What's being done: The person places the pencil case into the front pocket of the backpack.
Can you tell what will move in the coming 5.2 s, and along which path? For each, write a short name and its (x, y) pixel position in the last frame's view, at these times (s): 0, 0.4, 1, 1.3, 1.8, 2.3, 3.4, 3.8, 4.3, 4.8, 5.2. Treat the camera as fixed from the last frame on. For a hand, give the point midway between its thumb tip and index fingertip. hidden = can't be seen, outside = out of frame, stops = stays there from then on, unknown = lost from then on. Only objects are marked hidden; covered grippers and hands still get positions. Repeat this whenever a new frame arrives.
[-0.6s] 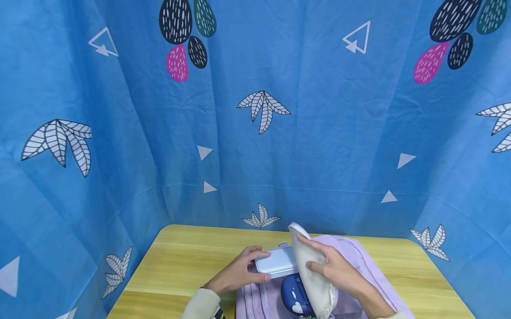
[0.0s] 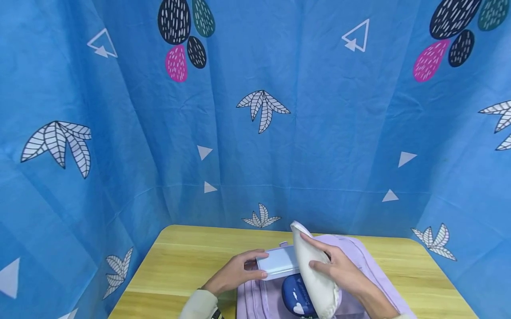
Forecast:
light blue pencil case: (280, 263) (284, 262) (286, 261) (287, 261) (286, 262) (287, 262) (291, 257) (291, 254) (291, 255) hidden hidden
left hand: (270, 261) (279, 260) (285, 259) (280, 259) (276, 261) (278, 259) (290, 253) (290, 253) (271, 247) (265, 247) (262, 246)
right hand: (305, 246) (304, 248) (305, 248) (306, 248) (306, 248) (305, 248) (305, 245) (307, 242) (307, 238) (293, 255) (280, 269)

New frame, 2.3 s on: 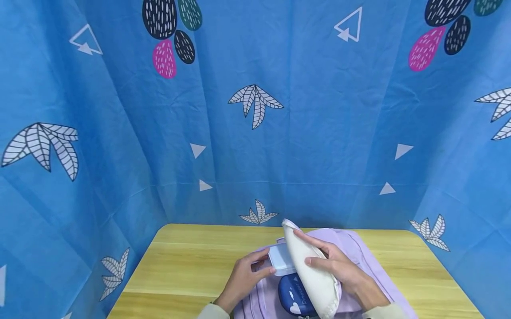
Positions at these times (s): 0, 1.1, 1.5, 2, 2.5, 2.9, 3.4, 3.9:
left hand: (275, 255) (287, 250) (287, 249) (268, 244) (261, 244) (258, 243) (258, 240) unknown
right hand: (301, 244) (301, 241) (303, 238) (303, 234) (289, 252) (276, 266) (270, 278) unknown

